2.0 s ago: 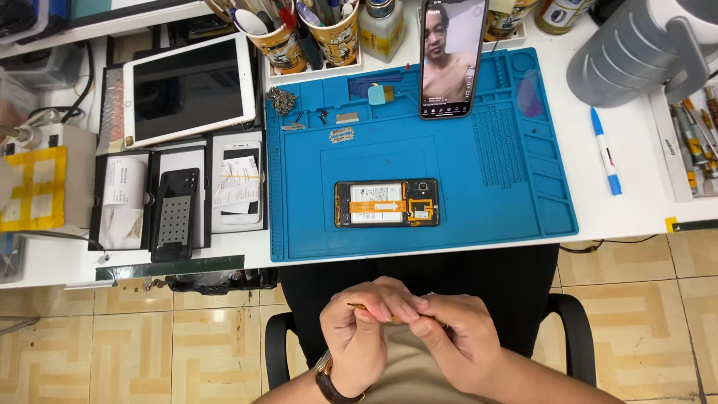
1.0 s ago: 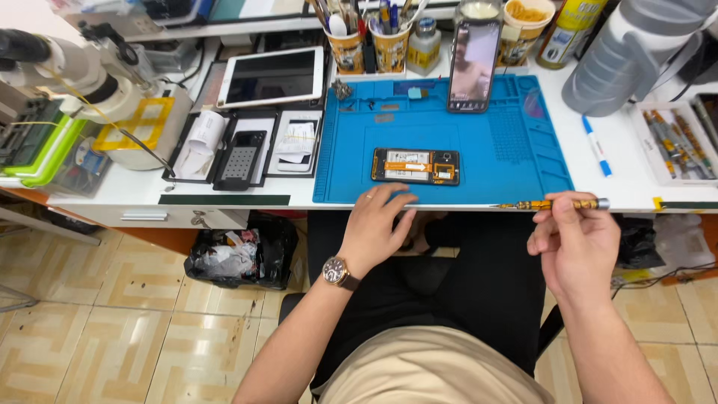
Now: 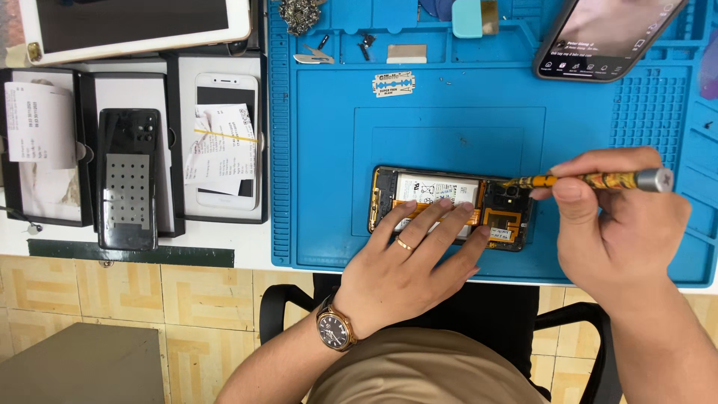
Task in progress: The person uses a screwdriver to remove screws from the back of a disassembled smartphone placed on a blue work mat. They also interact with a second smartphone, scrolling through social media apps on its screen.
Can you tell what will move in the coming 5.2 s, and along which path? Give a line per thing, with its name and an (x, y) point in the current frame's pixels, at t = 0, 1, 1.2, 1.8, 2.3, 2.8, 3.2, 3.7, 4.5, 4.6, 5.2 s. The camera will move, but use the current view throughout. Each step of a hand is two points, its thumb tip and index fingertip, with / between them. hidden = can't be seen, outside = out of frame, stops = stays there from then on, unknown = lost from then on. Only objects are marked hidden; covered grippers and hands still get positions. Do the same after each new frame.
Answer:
orange patterned precision screwdriver: (595, 181) hidden hidden hidden (542, 205) (542, 208) (549, 207) (511, 204) (496, 218) (507, 222) (563, 224)
opened smartphone with exposed battery: (451, 209) (446, 219) (447, 223) (446, 214) (449, 215) (449, 215) (448, 217) (447, 217) (447, 218) (445, 219) (437, 219)
left hand: (476, 256)/(483, 232) (439, 248)/(436, 211) (438, 159)/(416, 165) (452, 181)/(436, 174) (449, 183)/(459, 181) (445, 186)/(449, 189) (425, 189)/(445, 189) (462, 191)/(455, 189) (460, 176)/(428, 186) (447, 172)/(433, 181) (448, 177)/(438, 189)
right hand: (561, 179)/(559, 173) (492, 184)/(540, 212) (544, 212)/(519, 210) (513, 229)/(506, 205) (521, 225)/(518, 210) (523, 235)/(513, 206) (522, 229)/(517, 208) (529, 227)/(527, 208) (530, 228)/(534, 255) (523, 232)/(509, 232) (520, 245)/(493, 196)

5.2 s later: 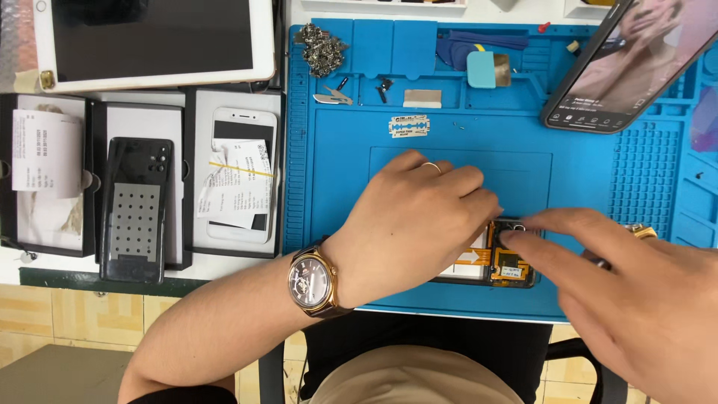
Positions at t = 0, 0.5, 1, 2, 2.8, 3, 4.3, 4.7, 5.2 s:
orange patterned precision screwdriver: (595, 260) (597, 268) (551, 258) (530, 281) (581, 321) (588, 324) (546, 296) (566, 310) (540, 301)
opened smartphone with exposed battery: (469, 251) (472, 250) (472, 249) (476, 262) (481, 254) (487, 255) (480, 250) (469, 248) (469, 250)
left hand: (478, 209)/(468, 221) (457, 210)/(472, 227) (502, 238)/(488, 238) (518, 237)/(488, 234) (485, 246)/(472, 254) (507, 251)/(475, 248) (474, 250)/(467, 269) (481, 245)/(470, 255) (500, 242)/(467, 242)
right hand: (550, 279)/(522, 229) (540, 275)/(539, 243) (564, 291)/(564, 266) (529, 302)/(550, 288) (543, 327)/(516, 284) (547, 322)/(521, 283) (574, 326)/(549, 301) (578, 334)/(573, 303) (557, 322)/(560, 308)

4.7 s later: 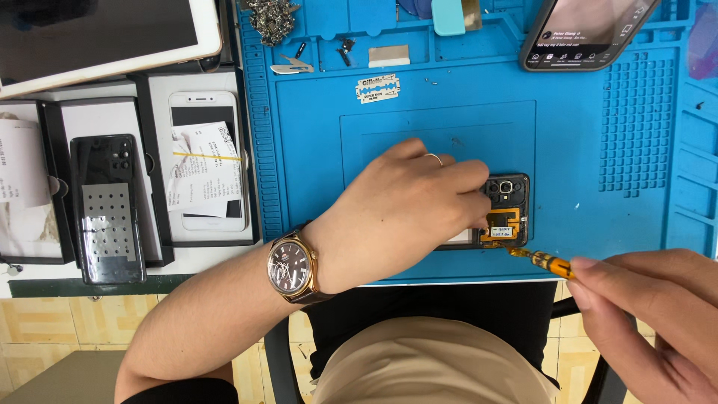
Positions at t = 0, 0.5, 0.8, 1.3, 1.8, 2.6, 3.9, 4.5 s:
orange patterned precision screwdriver: (559, 266) (532, 260) (523, 258) (517, 264) (541, 277) (523, 259) (665, 142) (666, 166)
left hand: (467, 209)/(457, 220) (486, 203)/(450, 207) (451, 180)/(443, 206) (436, 181)/(443, 204) (444, 199)/(442, 217) (458, 219)/(442, 237) (457, 192)/(452, 212) (460, 179)/(452, 195)
right hand: (572, 289)/(565, 258) (550, 279)/(552, 264) (539, 280)/(544, 261) (515, 287)/(543, 269) (542, 283)/(502, 257) (575, 301)/(533, 262) (622, 135)/(622, 150) (654, 141)/(643, 83)

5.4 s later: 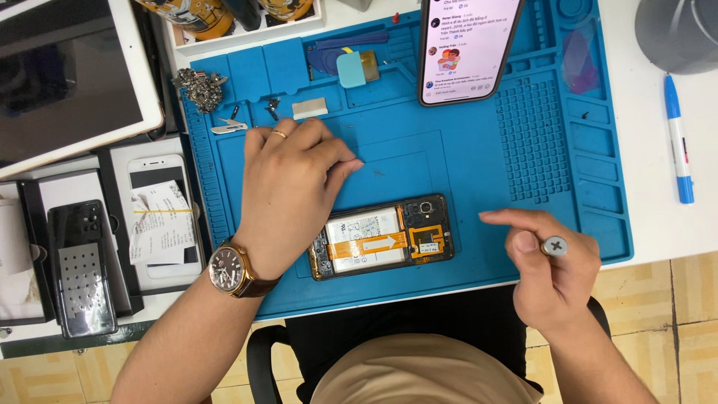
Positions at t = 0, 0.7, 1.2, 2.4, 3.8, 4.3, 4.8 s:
orange patterned precision screwdriver: (554, 247) (536, 240) (534, 246) (540, 237) hidden hidden (450, 208)
left hand: (359, 160)/(346, 166) (360, 154)/(346, 154) (359, 157)/(346, 153) (380, 176)/(374, 178) (385, 199)/(382, 196) (383, 199)/(377, 201) (385, 201)/(378, 203)
right hand: (524, 234)/(490, 219) (509, 231)/(479, 217) (507, 235)/(481, 219) (529, 238)/(519, 218) (504, 249)/(424, 198) (460, 230)/(447, 201) (489, 231)/(465, 206)

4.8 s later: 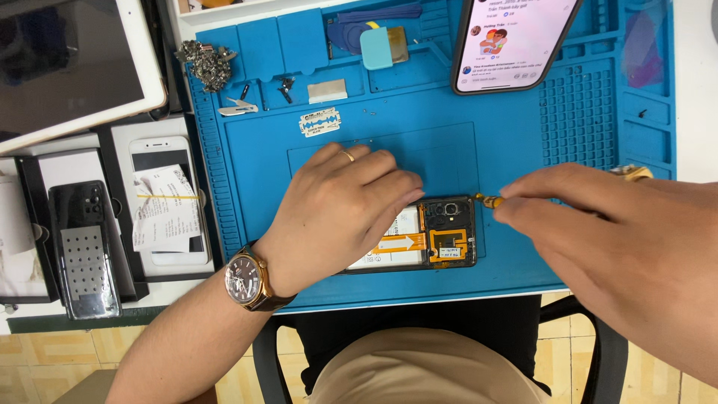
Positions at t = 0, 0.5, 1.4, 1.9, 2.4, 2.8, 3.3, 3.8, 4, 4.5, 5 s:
orange patterned precision screwdriver: (492, 202) (497, 201) (486, 232) (498, 253) (493, 255) (488, 258) (489, 261) (514, 270) (510, 272) (490, 252) (535, 266)
left hand: (417, 190)/(409, 191) (416, 193)/(415, 195) (440, 223)/(429, 216) (374, 143)/(364, 147) (370, 137)/(364, 139) (368, 144)/(367, 139) (424, 243)/(399, 216) (423, 242)/(398, 213) (423, 241)/(401, 215) (414, 220)/(430, 210) (446, 244)/(425, 235)
right hand: (537, 232)/(511, 202) (532, 231)/(507, 200) (512, 274)/(499, 231) (518, 282)/(520, 261) (491, 292)/(532, 273) (525, 277)/(506, 264) (501, 281)/(511, 265) (520, 268)/(498, 261) (512, 284)/(473, 254) (522, 303)/(502, 248) (532, 298)/(498, 266)

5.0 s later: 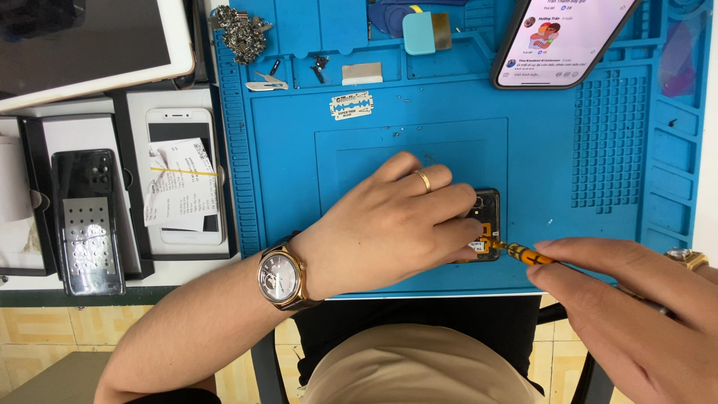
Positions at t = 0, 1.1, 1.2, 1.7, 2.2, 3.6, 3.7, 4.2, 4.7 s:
orange patterned precision screwdriver: (567, 269) (616, 204) (625, 202) (590, 254) (601, 269) (608, 100) (603, 105) (579, 130) (585, 116)
left hand: (476, 243)/(457, 232) (442, 161)/(439, 164) (441, 161)/(440, 163) (451, 169)/(442, 170) (475, 232)/(462, 210) (402, 132)/(384, 128) (402, 132)/(384, 129) (403, 133)/(387, 128) (405, 134)/(388, 134)
right hand: (561, 301)/(528, 267) (575, 202)/(578, 191) (585, 199)/(584, 189) (563, 241)/(555, 239) (571, 258)/(566, 246) (615, 86)/(607, 16) (612, 91)/(596, 29) (605, 103)/(558, 72) (604, 98)/(583, 43)

